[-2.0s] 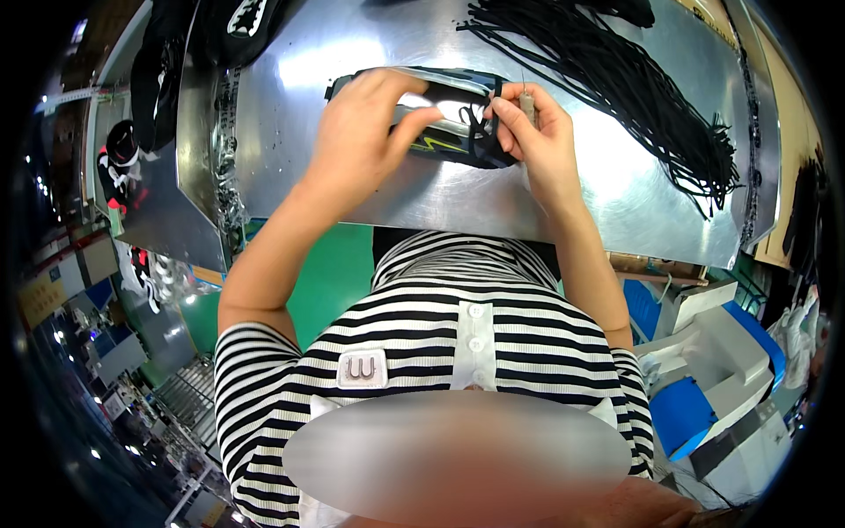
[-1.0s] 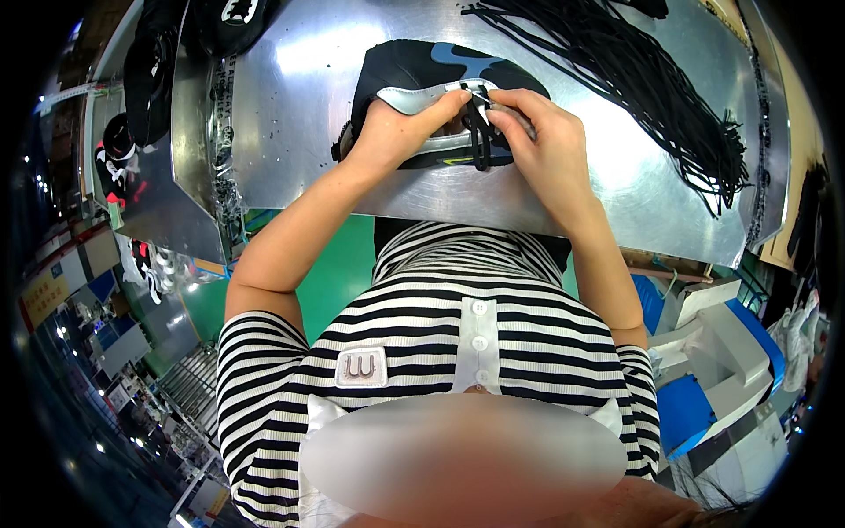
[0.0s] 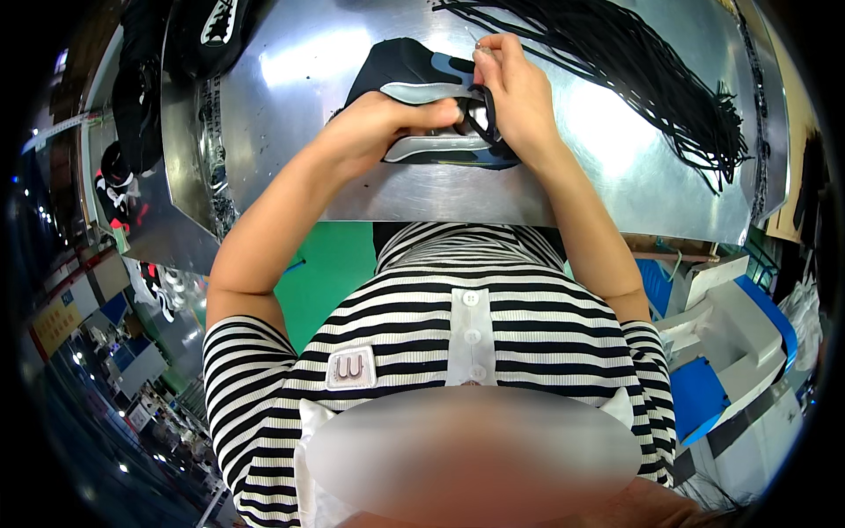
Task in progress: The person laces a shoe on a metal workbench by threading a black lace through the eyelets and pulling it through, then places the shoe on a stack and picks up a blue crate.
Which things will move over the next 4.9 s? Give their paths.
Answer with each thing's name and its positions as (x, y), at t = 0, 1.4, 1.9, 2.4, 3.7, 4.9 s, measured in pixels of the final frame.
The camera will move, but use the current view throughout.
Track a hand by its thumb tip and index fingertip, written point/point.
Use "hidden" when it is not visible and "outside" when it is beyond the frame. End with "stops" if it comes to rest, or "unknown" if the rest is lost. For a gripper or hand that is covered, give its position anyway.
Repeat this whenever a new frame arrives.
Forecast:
black shoe upper with grey trim: (433, 108) (440, 101) (440, 109) (448, 138) (417, 131) (434, 110)
black shoelace: (483, 114) (473, 107) (455, 139) (497, 101) (445, 139) (440, 101)
small lacing awl: (482, 50) (493, 127) (459, 114) (608, 29) (476, 126) (513, 117)
left hand: (454, 114)/(455, 110) (458, 136)/(451, 117) (447, 148)/(443, 140) (452, 171)/(445, 156) (433, 123)/(414, 92) (388, 119)/(387, 90)
right hand: (476, 56)/(485, 49) (469, 131)/(480, 120) (453, 122)/(452, 112) (538, 34)/(534, 10) (457, 127)/(465, 119) (493, 124)/(502, 106)

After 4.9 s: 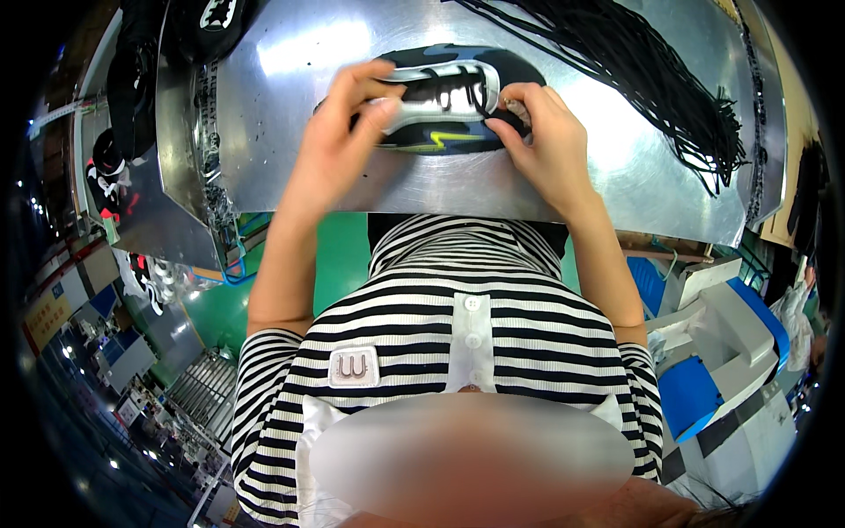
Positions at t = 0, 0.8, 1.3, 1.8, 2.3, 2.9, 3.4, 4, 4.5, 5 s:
black shoe upper with grey trim: (438, 100) (440, 58) (437, 91) (444, 94) (445, 91) (441, 101) (433, 104) (450, 105) (436, 105) (439, 102)
black shoelace: (446, 91) (473, 58) (472, 82) (495, 69) (485, 73) (461, 118) (464, 145) (483, 101) (473, 108) (477, 112)
small lacing awl: (518, 111) (516, 97) (523, 82) (530, 66) (520, 134) (609, 130) (491, 93) (556, 61) (497, 69) (509, 103)
left hand: (392, 107)/(392, 78) (452, 102)/(448, 82) (456, 107)/(451, 88) (469, 115)/(445, 100) (468, 117)/(445, 105) (453, 131)/(443, 119) (457, 130)/(452, 122) (463, 127)/(469, 87) (460, 93)/(446, 68) (453, 99)/(443, 71)
right hand: (497, 117)/(507, 99) (475, 96)/(475, 99) (485, 76)/(489, 65) (514, 66)/(530, 52) (499, 132)/(508, 125) (568, 124)/(572, 107) (476, 107)/(477, 87) (518, 70)/(514, 52) (470, 80)/(469, 74) (489, 103)/(497, 98)

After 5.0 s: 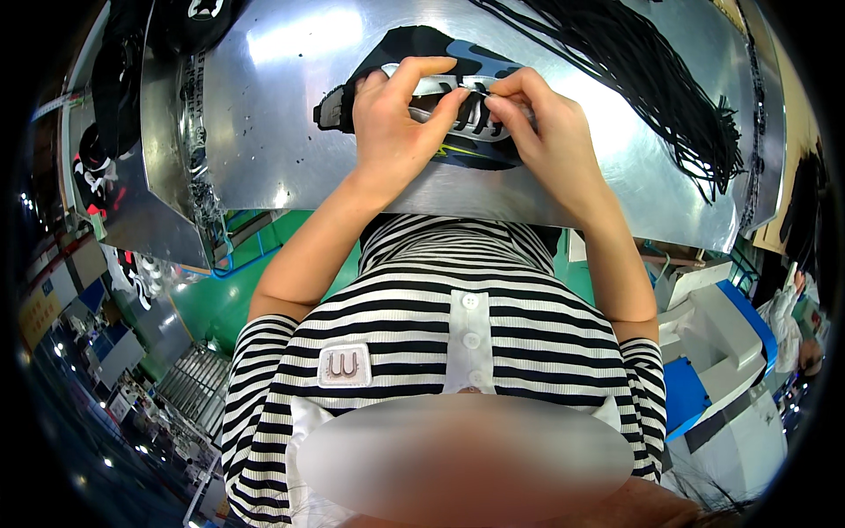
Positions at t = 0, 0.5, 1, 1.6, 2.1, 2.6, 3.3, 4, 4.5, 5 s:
black shoe upper with grey trim: (438, 100) (442, 119) (449, 120) (464, 91) (438, 102) (401, 114) (403, 112) (420, 116) (426, 139) (424, 119)
black shoelace: (478, 112) (469, 128) (476, 113) (461, 110) (447, 109) (428, 87) (442, 92) (453, 108) (467, 127) (455, 109)
small lacing awl: (512, 104) (519, 96) (525, 88) (480, 228) (486, 148) (467, 112) (474, 145) (478, 132) (511, 82) (506, 94)
left hand: (453, 97)/(444, 68) (437, 107)/(444, 68) (446, 107)/(451, 69) (442, 39)/(454, 39) (423, 126)/(418, 74) (411, 140)/(402, 114) (420, 135)/(412, 113) (438, 163)/(441, 135) (435, 172)/(408, 150) (430, 89)/(421, 85)
right hand: (491, 104)/(500, 99) (482, 100)/(488, 76) (500, 82)/(506, 68) (457, 186)/(446, 177) (459, 150)/(460, 142) (427, 112)/(432, 110) (452, 143)/(462, 141) (446, 137)/(455, 136) (484, 76)/(490, 69) (472, 93)/(479, 85)

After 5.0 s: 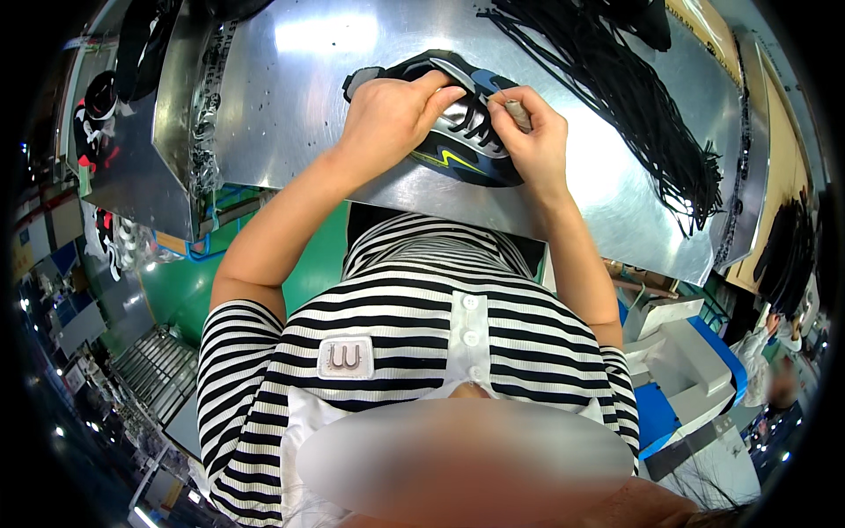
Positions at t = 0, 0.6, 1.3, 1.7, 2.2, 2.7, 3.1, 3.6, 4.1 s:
black shoe upper with grey trim: (449, 119) (457, 113) outside outside outside stops
black shoelace: (470, 119) (470, 103) outside outside stops
small lacing awl: (516, 114) (481, 135) (532, 61) (524, 72) (545, 117) (527, 136) (496, 163) (533, 190) (467, 79)
black shoe upper with grey trim: hidden hidden hidden hidden outside outside outside (388, 103) (405, 111)
black shoelace: hidden hidden hidden (506, 55) (523, 125) (506, 139) (573, 176) (524, 225) (463, 194)
left hand: (452, 97)/(443, 92) (459, 86)/(434, 94) outside outside outside outside outside (504, 168)/(516, 131) (419, 72)/(395, 110)
right hand: (486, 108)/(493, 102) (471, 136)/(471, 125) (510, 55)/(518, 43) (515, 73)/(522, 69) (518, 110)/(515, 103) (501, 128)/(500, 124) (468, 176)/(458, 162) (512, 202)/(506, 199) (448, 73)/(444, 75)

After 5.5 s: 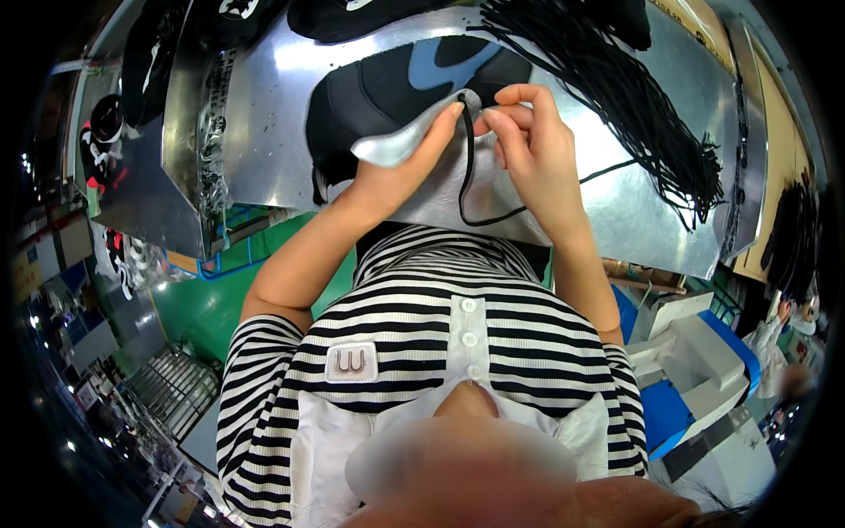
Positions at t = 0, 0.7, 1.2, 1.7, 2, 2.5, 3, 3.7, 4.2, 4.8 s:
small lacing awl: (515, 116) (538, 77) (510, 113) (531, 81) (524, 75) (555, 251) (498, 99) (504, 120) (501, 142) (488, 137)
black shoe upper with grey trim: (412, 112) (415, 91) (433, 72) (410, 30) (430, 16) (382, 27) (419, 109) (420, 103) (432, 101) (438, 116)
black shoelace: (467, 211) (479, 197) (473, 110) (504, 52) (504, 48) (471, 174) (480, 83) (466, 91) (470, 88) (475, 118)
left hand: (452, 128)/(454, 105) (422, 101)/(419, 93) (414, 99)/(420, 83) (384, 76)/(393, 59) (387, 67)/(399, 50) (365, 64)/(370, 41) (440, 112)/(440, 97) (456, 108)/(443, 99) (455, 109)/(441, 107) (453, 134)/(454, 119)
right hand: (488, 113)/(496, 102) (489, 80)/(508, 63) (475, 105)/(476, 103) (491, 61)/(516, 47) (485, 67)/(488, 66) (525, 249)/(527, 247) (460, 96)/(469, 93) (486, 110)/(498, 104) (482, 134)/(490, 132) (474, 133)/(484, 125)

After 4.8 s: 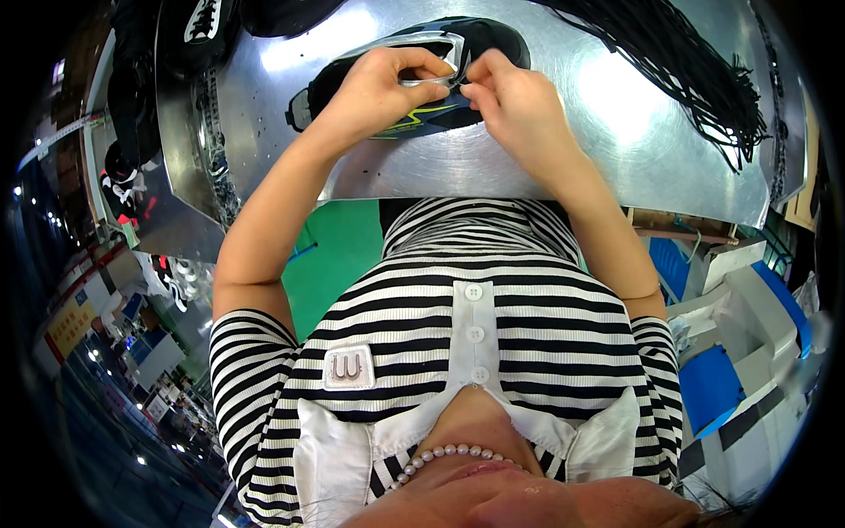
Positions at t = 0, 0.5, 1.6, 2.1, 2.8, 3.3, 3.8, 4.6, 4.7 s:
small lacing awl: (483, 90) (571, 27) (555, 47) (572, 60) (608, 45) (534, 56) (523, 44) (540, 82) (540, 80)
black shoe upper with grey trim: (416, 79) (396, 72) (413, 93) (418, 60) (455, 49) (455, 49) (442, 74) (455, 68) (455, 68)
black shoelace: (461, 71) (494, 128) (486, 162) (410, 65) (464, 31) (510, 71) (517, 114) stops
left hand: (442, 94)/(442, 77) (427, 105)/(427, 101) (424, 89)/(422, 83) (324, 45)/(321, 41) (429, 36)/(429, 31) (473, 25)/(462, 18) (470, 35)/(467, 69) (477, 56)/(465, 54) (480, 57)/(469, 53)
right hand: (465, 88)/(475, 77) (531, 33)/(546, 17) (515, 40)/(533, 35) (527, 58)/(543, 38) (566, 28)/(571, 20) (487, 53)/(484, 38) (485, 43)/(494, 26) (504, 69)/(518, 59) (508, 67)/(518, 60)

